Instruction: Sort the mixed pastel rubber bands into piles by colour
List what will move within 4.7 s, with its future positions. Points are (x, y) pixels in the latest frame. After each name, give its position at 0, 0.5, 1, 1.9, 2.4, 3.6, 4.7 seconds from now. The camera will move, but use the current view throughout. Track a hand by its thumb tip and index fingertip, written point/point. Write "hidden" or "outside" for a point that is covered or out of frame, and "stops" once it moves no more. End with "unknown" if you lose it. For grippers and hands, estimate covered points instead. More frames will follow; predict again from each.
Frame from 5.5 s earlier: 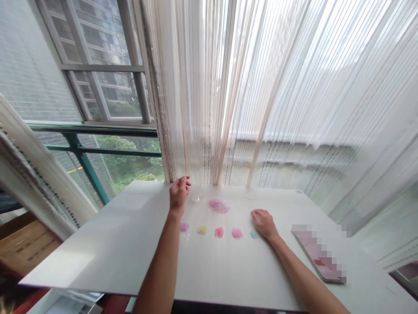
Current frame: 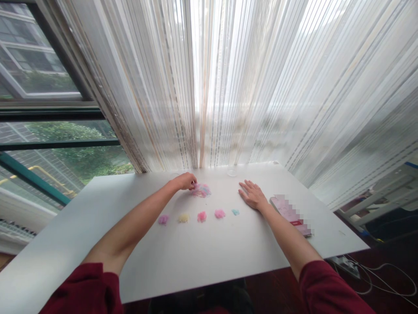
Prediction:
bunch of mixed pastel rubber bands: (195, 187) (197, 184) (199, 195) (205, 222) (208, 249) (209, 253) (205, 251)

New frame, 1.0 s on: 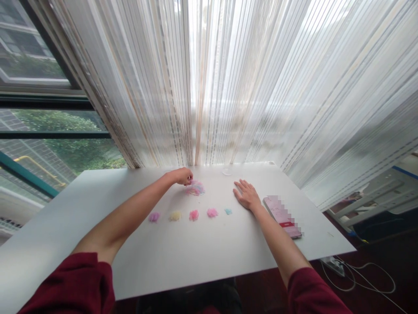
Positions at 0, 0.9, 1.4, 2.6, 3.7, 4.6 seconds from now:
bunch of mixed pastel rubber bands: (192, 192) (196, 221) (198, 247) (199, 251) (195, 249) (195, 249)

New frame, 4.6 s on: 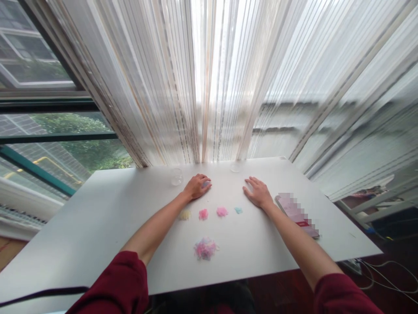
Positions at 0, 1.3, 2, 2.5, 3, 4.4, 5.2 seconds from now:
left hand: (211, 186)/(211, 180) (202, 221)/(207, 218) (218, 254)/(219, 242) (215, 248)/(218, 247) (213, 247)/(217, 245) (213, 247)/(217, 246) (212, 244)/(214, 243)
right hand: (245, 187)/(244, 181) (243, 187)/(245, 179) (243, 187)/(245, 179) (243, 196)/(236, 191) (240, 203)/(234, 203) (244, 206)/(240, 207) (218, 243)/(217, 246)

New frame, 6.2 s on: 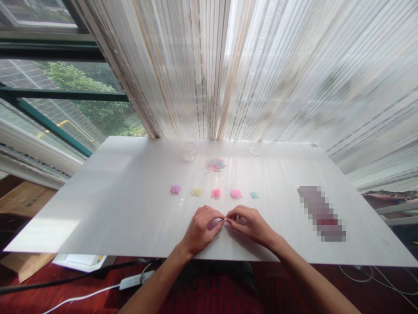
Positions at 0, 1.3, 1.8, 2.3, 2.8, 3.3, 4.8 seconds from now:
yellow rubber band: hidden (216, 206) (219, 208) (218, 209) (219, 209) (219, 208) (201, 191)
left hand: (222, 221)/(225, 220) (212, 207)/(214, 207) (214, 208)/(216, 210) (214, 209)/(216, 211) (215, 210)/(217, 211) (214, 210)/(216, 211) (198, 193)/(200, 193)
right hand: (228, 220)/(227, 222) (222, 206)/(220, 209) (223, 207)/(223, 210) (224, 210)/(222, 207) (225, 209)/(222, 211) stops

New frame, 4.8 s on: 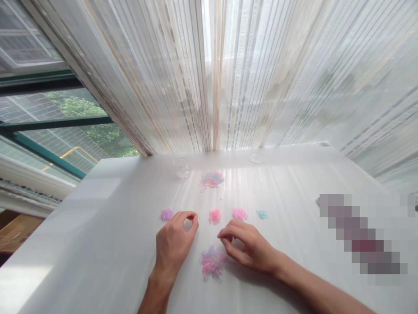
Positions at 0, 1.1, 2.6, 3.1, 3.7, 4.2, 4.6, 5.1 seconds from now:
left hand: (191, 218)/(194, 218) (202, 256)/(206, 255) (207, 261)/(210, 263) (213, 251)/(216, 249) (210, 247)/(214, 248) (209, 245)/(212, 245) (212, 249)/(215, 249) (211, 249)/(215, 247)
right hand: (226, 239)/(219, 242) (223, 260)/(221, 258) (226, 252)/(225, 256) (224, 250)/(223, 252) (226, 245)/(218, 242) (223, 243)/(217, 241) (221, 245)/(220, 249) (222, 242)/(219, 246)

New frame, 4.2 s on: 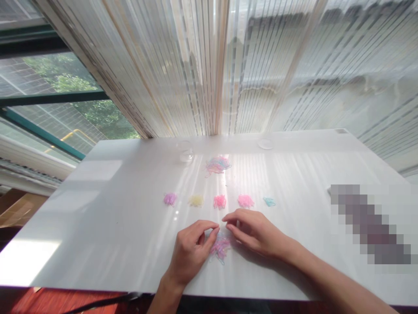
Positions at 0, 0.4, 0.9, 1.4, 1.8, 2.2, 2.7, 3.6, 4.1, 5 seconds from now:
yellow rubber band: (220, 226) (222, 230) (222, 228) (222, 230) (222, 229) (222, 229) (221, 227) (192, 203) (193, 202) hidden
left hand: (214, 230)/(217, 230) (217, 234)/(220, 233) (216, 234)/(220, 232) (216, 234)/(221, 234) (217, 234)/(220, 233) (216, 232)/(219, 233) (214, 231)/(218, 232) (188, 207)/(188, 207) (187, 204)/(189, 204) (193, 209)/(193, 200)
right hand: (229, 229)/(223, 226) (227, 231)/(226, 234) (229, 228)/(225, 231) (227, 233)/(225, 235) (227, 230)/(225, 234) (227, 230)/(225, 233) (229, 228)/(225, 230) (234, 222)/(230, 224) stops

